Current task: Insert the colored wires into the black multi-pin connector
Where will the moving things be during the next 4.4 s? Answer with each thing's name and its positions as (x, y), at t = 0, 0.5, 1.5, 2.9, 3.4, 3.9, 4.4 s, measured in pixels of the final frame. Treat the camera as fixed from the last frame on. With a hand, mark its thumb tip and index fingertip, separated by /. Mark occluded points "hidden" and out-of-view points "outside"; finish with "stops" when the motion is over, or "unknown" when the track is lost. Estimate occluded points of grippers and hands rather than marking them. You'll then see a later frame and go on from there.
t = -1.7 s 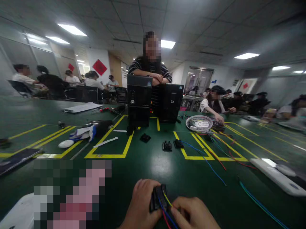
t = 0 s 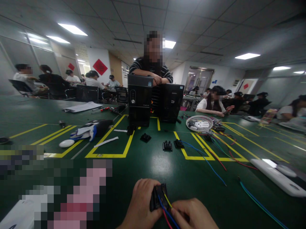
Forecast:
yellow-green wire: (169, 203) (177, 187) (178, 145) hidden hidden hidden hidden
red wire: (167, 220) (167, 220) hidden hidden hidden hidden (165, 210)
right hand: (172, 211)/(178, 227) (178, 193)/(176, 208) (175, 144)/(175, 144) (173, 146)/(174, 145) (171, 145)/(171, 141) (170, 142)/(171, 141) (173, 144)/(173, 139)

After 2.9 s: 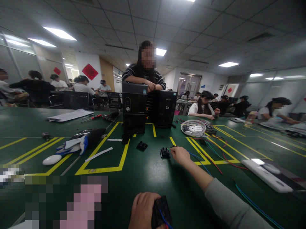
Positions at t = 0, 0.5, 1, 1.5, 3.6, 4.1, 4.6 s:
red wire: hidden hidden hidden (167, 226) outside outside outside
right hand: (170, 153)/(171, 152) (168, 152)/(168, 148) (167, 149)/(168, 148) (170, 151)/(169, 146) outside unknown

